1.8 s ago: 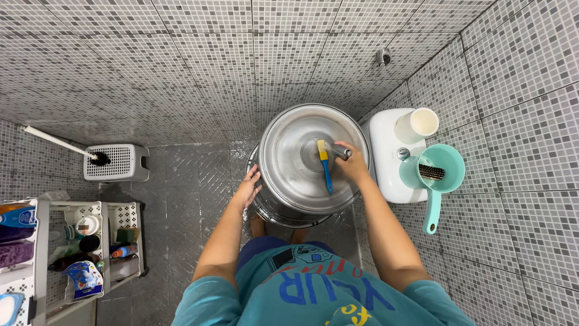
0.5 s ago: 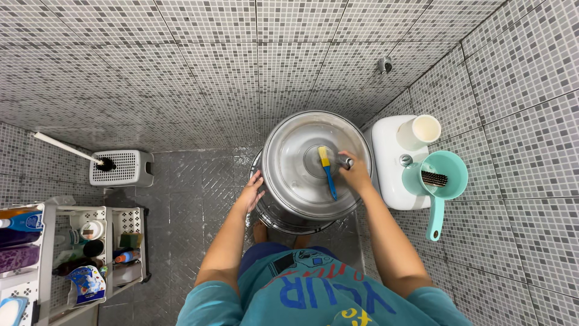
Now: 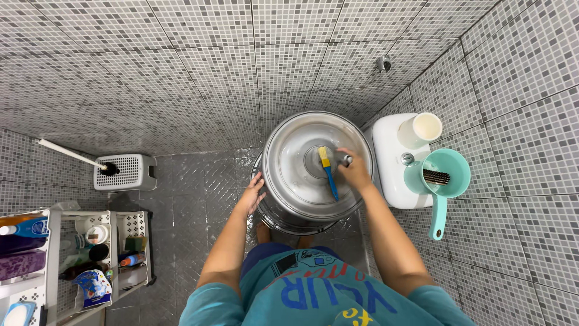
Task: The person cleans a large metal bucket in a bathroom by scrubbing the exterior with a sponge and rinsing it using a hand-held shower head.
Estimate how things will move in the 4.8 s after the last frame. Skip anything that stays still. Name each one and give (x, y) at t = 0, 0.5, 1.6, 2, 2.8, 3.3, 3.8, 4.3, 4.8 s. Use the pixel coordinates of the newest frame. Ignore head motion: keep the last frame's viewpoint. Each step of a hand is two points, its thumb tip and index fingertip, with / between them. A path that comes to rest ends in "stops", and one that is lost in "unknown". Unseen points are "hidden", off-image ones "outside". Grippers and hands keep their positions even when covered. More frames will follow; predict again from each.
chrome hand-held shower head: (343, 158) (336, 162) (418, 37) (415, 36) (408, 52) stops
small blue and yellow brush: (328, 173) (328, 173) (328, 173) (328, 173) (331, 175) (330, 180) (405, 144) (439, 142) (443, 138)
right hand: (342, 167)/(337, 153) (335, 170)/(332, 155) (406, 40)/(416, 30) (404, 42)/(415, 32) (333, 186)/(341, 186) (340, 195)/(345, 194) (422, 158)/(417, 160) (449, 143)/(460, 141) (438, 98)/(449, 86)

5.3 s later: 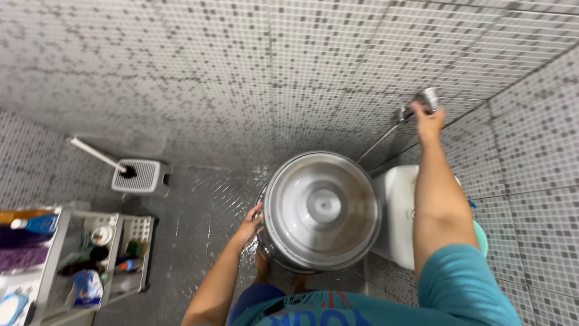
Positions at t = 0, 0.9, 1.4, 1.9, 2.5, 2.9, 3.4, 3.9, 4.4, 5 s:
chrome hand-held shower head: (424, 101) (298, 265) (277, 267) (288, 278) (284, 259) (296, 269) (345, 288) (364, 282) (365, 242) (314, 232)
right hand: (412, 100)/(423, 98) (296, 275)/(291, 254) (277, 276)/(274, 255) (283, 284)/(284, 260) (279, 265)/(280, 246) (294, 278)/(294, 255) (338, 293)/(346, 272) (358, 287)/(370, 268) (361, 246)/(369, 229) (316, 241)/(309, 221)

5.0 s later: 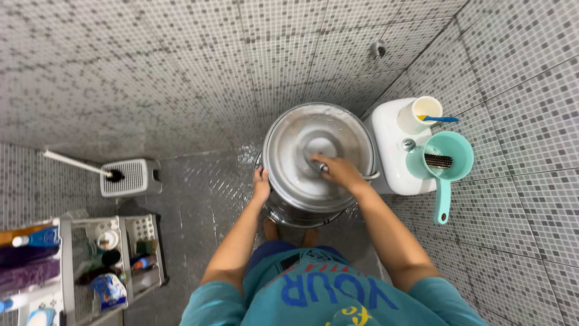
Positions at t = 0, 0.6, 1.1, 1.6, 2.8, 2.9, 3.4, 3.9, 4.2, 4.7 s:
chrome hand-held shower head: (320, 167) (319, 194) (345, 215) (365, 201) (330, 206) (334, 204) (351, 175) (353, 179) (357, 184) (327, 197)
right hand: (324, 174)/(313, 158) (322, 202)/(313, 184) (345, 225)/(339, 202) (362, 208)/(364, 190) (331, 214)/(324, 195) (333, 212)/(327, 194) (346, 181)/(347, 163) (350, 185)/(352, 167) (354, 190)/(356, 172) (326, 203)/(324, 185)

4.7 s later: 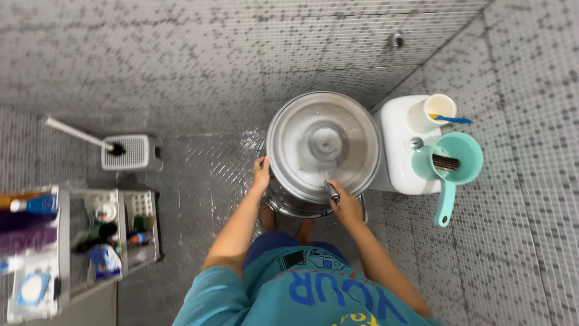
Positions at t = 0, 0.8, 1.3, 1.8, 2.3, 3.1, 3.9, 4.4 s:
chrome hand-held shower head: (332, 192) (322, 200) (328, 198) (349, 168) (373, 162) (369, 151) (387, 157) (377, 175)
left hand: (268, 155)/(264, 155) (250, 171)/(252, 172) (266, 193)/(268, 189) (271, 206)/(273, 199) (273, 218)/(276, 209) (279, 220)/(279, 208) (281, 201)/(284, 198) (273, 171)/(269, 169)
right hand: (330, 198)/(330, 180) (310, 199)/(312, 184) (314, 195)/(318, 182) (333, 170)/(342, 156) (360, 168)/(371, 151) (355, 156)/(364, 140) (371, 154)/(393, 145) (363, 170)/(387, 161)

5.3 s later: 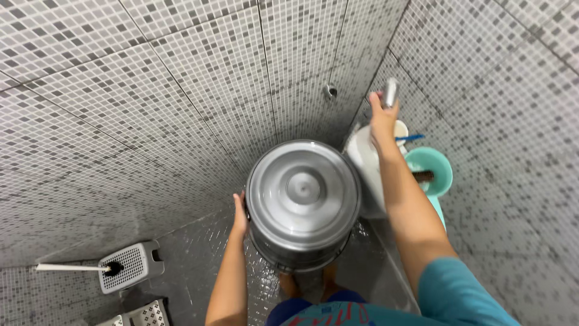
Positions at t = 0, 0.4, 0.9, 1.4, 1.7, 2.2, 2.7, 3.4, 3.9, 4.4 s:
chrome hand-held shower head: (389, 93) (347, 61) (338, 74) stops
black-bristled scrub brush: (422, 177) (422, 177) (422, 177) (420, 177) (420, 165) (409, 173) (286, 217) (299, 222) (276, 222) (282, 173)
left hand: (234, 196)/(244, 192) (236, 195)/(245, 192) (233, 199)/(246, 195) (235, 208)/(247, 204) (230, 211)/(243, 204) (232, 212)/(244, 207) (238, 211)/(250, 205) stops
right hand: (374, 96)/(382, 92) (336, 61)/(344, 59) (338, 94)/(352, 73) (423, 174)/(423, 171) (426, 176)/(435, 165) (396, 170)/(404, 159) (280, 224)/(281, 217) (302, 236)/(301, 227) (282, 226)/(272, 226) (281, 170)/(277, 171)

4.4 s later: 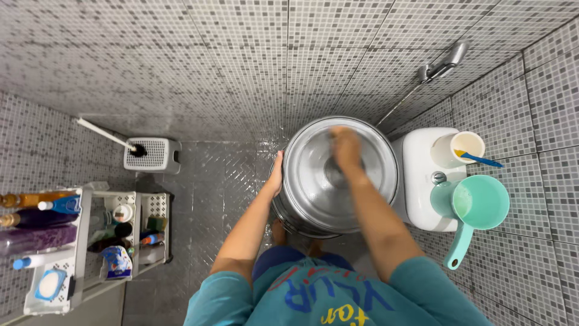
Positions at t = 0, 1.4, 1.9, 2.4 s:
black-bristled scrub brush: (338, 138) (347, 179) (361, 165) (374, 135)
right hand: (340, 134)/(334, 133) (348, 187)/(348, 179) (356, 169)/(358, 160) (370, 134)/(375, 130)

